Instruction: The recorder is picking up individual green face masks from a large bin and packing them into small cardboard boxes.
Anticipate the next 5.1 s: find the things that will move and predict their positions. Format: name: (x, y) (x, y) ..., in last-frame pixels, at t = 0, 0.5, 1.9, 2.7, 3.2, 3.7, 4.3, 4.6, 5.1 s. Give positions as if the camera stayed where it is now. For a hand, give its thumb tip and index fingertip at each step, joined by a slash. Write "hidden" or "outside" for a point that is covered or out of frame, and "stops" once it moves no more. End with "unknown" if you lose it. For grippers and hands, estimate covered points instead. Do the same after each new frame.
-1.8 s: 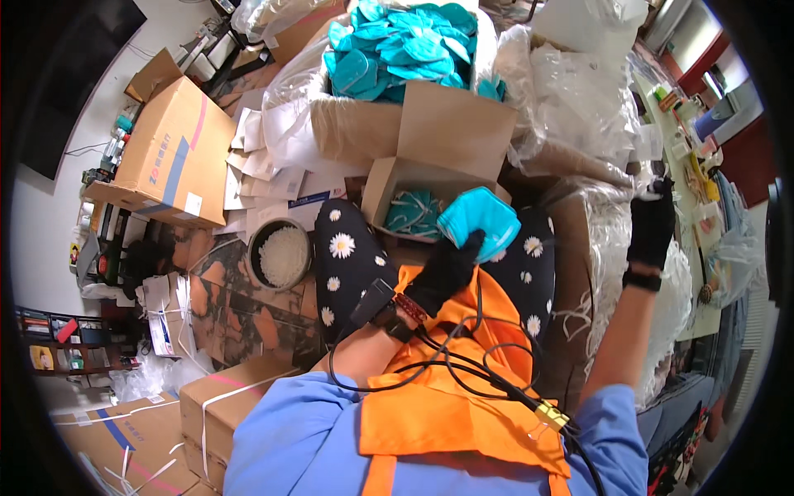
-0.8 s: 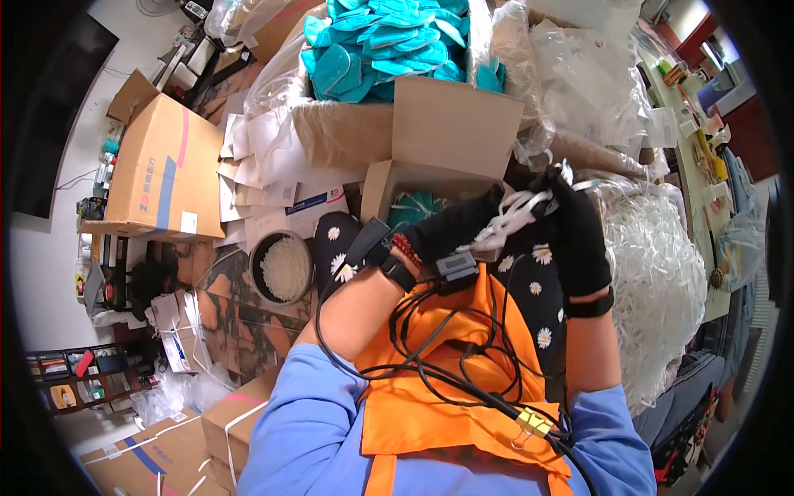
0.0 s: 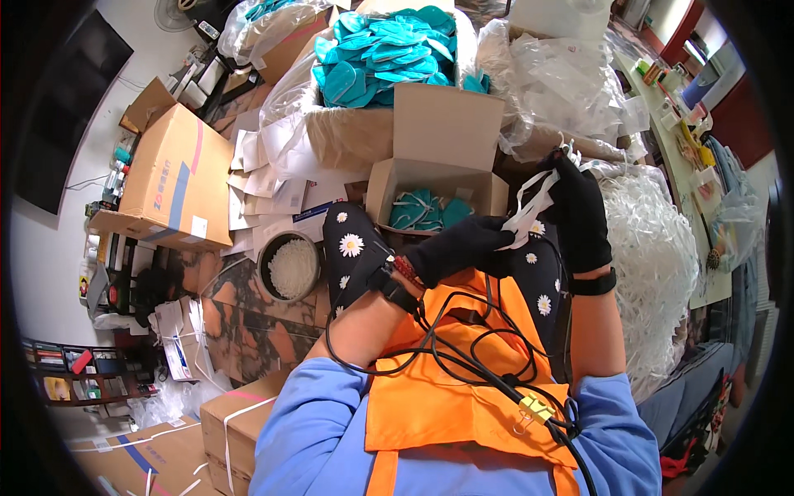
bunch of white ear straps: (533, 205) (530, 210) (517, 223) (525, 227) (485, 214) (487, 238) (487, 236) (480, 229) (404, 167)
left hand: (510, 235)/(517, 238) (514, 232)/(519, 244) (511, 248)/(511, 247) (492, 261)/(491, 273) (451, 202)/(465, 218) (473, 238)/(481, 224) (497, 242)/(504, 251) (486, 261)/(495, 254) (413, 177)/(412, 182)
right hand: (558, 158)/(544, 168) (550, 164)/(541, 172) (515, 221)/(498, 222) (529, 219)/(527, 215) (516, 227)/(508, 229) (482, 230)/(474, 222) (498, 224)/(484, 230) (490, 226)/(477, 227) (485, 220)/(484, 214)

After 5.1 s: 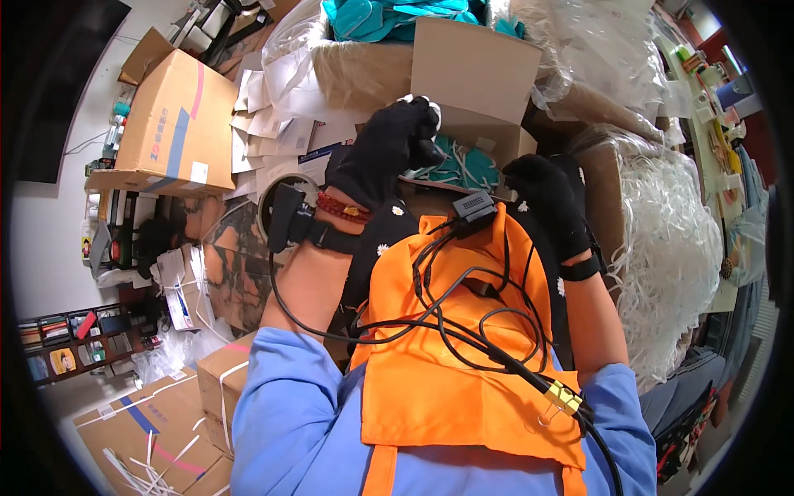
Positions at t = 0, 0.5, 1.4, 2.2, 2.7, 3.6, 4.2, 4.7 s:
bunch of white ear straps: (426, 109) (387, 122) (368, 131) (370, 128) (446, 140) (514, 164) (528, 191) (518, 214)
loose white ear straps: hidden hidden hidden (466, 137) (496, 154) (530, 179) hidden hidden
left hand: (436, 121)/(434, 127) (369, 126)/(379, 138) (351, 135)/(365, 153) (390, 134)/(399, 139) (468, 143)/(471, 150) (520, 181)/(522, 177) (528, 229)/(538, 217) (505, 210)/(497, 202)
right hand: (513, 180)/(512, 173) (476, 146)/(481, 144) (483, 166)/(487, 164) (472, 129)/(470, 135) (515, 136)/(506, 140) (541, 168)/(534, 166) (529, 193)/(537, 126) (515, 229)/(508, 232)

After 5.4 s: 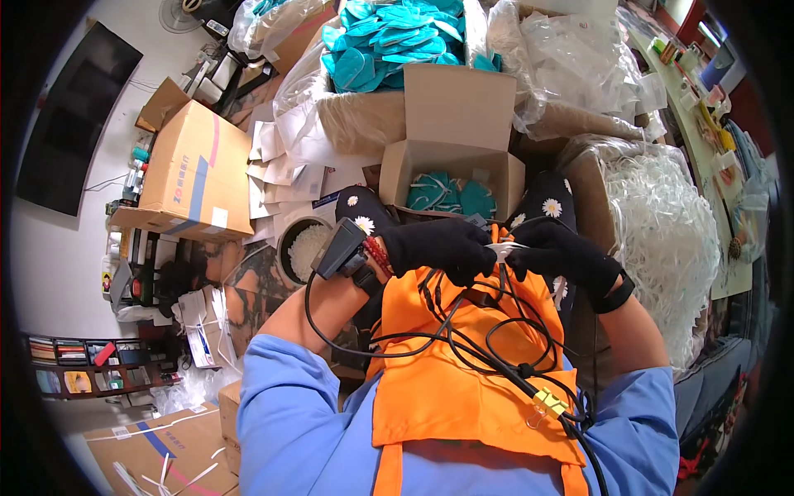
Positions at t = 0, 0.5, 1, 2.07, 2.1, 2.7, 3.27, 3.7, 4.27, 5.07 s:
bunch of white ear straps: (502, 249) (508, 245) (522, 261) hidden hidden hidden hidden hidden hidden hidden
stack of teal face masks: hidden hidden hidden hidden hidden (423, 187) (431, 195) (428, 172) (451, 141) (462, 155)
left hand: (488, 264)/(490, 264) (502, 257)/(497, 261) (510, 264)/(518, 263) (301, 250)/(291, 242) (303, 246)/(291, 239) (394, 190)/(397, 182) (388, 182)/(392, 179) (386, 173)/(382, 171) (445, 175)/(433, 150) (451, 180)/(449, 162)
right hand: (516, 256)/(512, 257) (519, 251)/(516, 253) (536, 233)/(515, 244) (717, 211)/(717, 191) (720, 216)/(721, 198) (635, 156)/(628, 144) (451, 195)/(452, 190) (458, 182)/(458, 174) (487, 166)/(482, 155) (485, 179)/(478, 170)

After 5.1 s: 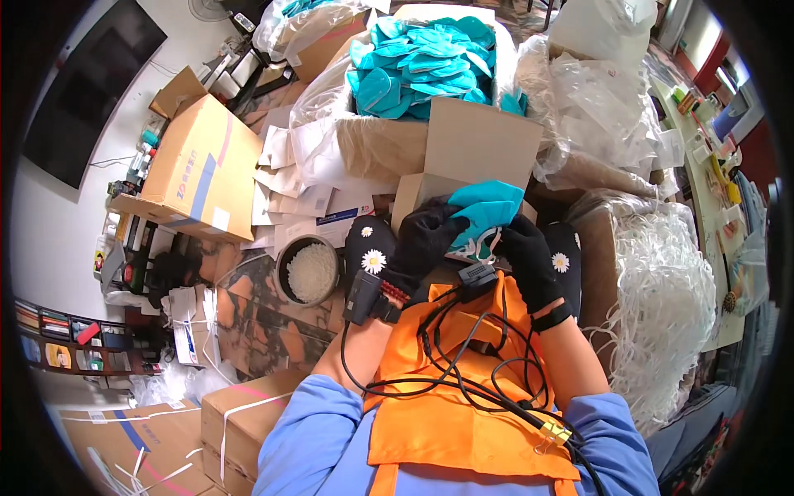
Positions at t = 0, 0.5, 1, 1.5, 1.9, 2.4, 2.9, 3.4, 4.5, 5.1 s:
stack of teal face masks: (485, 208) (488, 222) (541, 172) (543, 185) (538, 178) (490, 216) (507, 215) (497, 209) (512, 252) (477, 223)
bunch of white ear straps: hidden hidden hidden hidden hidden hidden hidden (485, 268) (556, 222) (531, 237)
left hand: (467, 228)/(467, 209) (466, 220)/(469, 206) (449, 214)/(447, 206) (460, 245)/(466, 230) (464, 234)/(463, 229) (465, 200)/(468, 191) (468, 190)/(477, 182) (485, 221)/(475, 208) (513, 262)/(513, 256) (480, 235)/(482, 215)
right hand: (501, 230)/(494, 219) (510, 225)/(519, 193) (557, 191)/(560, 181) (553, 217)/(553, 206) (551, 211)/(547, 203) (526, 228)/(523, 209) (526, 233)/(524, 218) (497, 252)/(491, 256) (552, 214)/(555, 204) (541, 233)/(538, 221)

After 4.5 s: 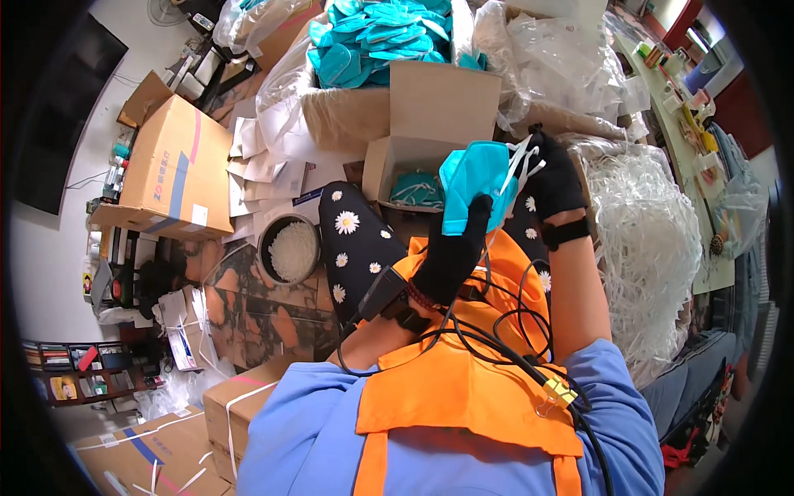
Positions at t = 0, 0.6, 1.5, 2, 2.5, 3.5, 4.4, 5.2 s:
stack of teal face masks: (478, 184) (441, 161) (431, 144) (443, 142) (439, 143) (467, 160) (471, 155) (455, 163)
bunch of white ear straps: (522, 161) (499, 178) (450, 211) (447, 223) (456, 210) (501, 178) (518, 154) (467, 230)
left hand: (483, 199)/(483, 196) (446, 177)/(447, 159) (419, 156)/(433, 146) (435, 154)/(431, 154) (430, 147)/(445, 144) (439, 175)/(460, 186) (427, 148)/(463, 158) (451, 196)/(451, 170)
right hand: (517, 153)/(518, 144) (508, 173)/(504, 163) (477, 147)/(470, 125) (456, 195)/(447, 201) (476, 175)/(464, 184) (509, 192)/(506, 180) (507, 159)/(499, 154) (497, 179)/(488, 178)

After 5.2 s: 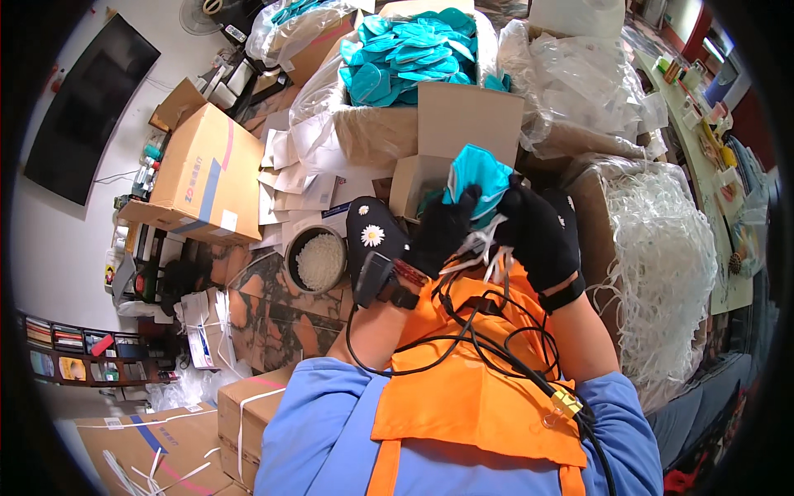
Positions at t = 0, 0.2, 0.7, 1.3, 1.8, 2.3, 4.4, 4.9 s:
stack of teal face masks: (479, 181) (496, 199) (459, 136) hidden hidden hidden hidden hidden
bunch of white ear straps: (489, 246) (521, 224) (570, 210) (539, 188) (543, 196) (551, 212) (530, 237) (529, 235)
left hand: (475, 213)/(476, 188) (498, 225)/(495, 204) (466, 143)/(468, 159) (483, 164)/(487, 158) (517, 216)/(525, 197) (514, 209)/(523, 192) (536, 242)/(533, 235) (529, 246)/(531, 234)
right hand: (518, 198)/(509, 196) (536, 199)/(536, 190) (594, 187)/(591, 177) (565, 157)/(551, 154) (573, 164)/(555, 149) (577, 190)/(566, 167) (580, 182)/(567, 181) (572, 196)/(560, 191)

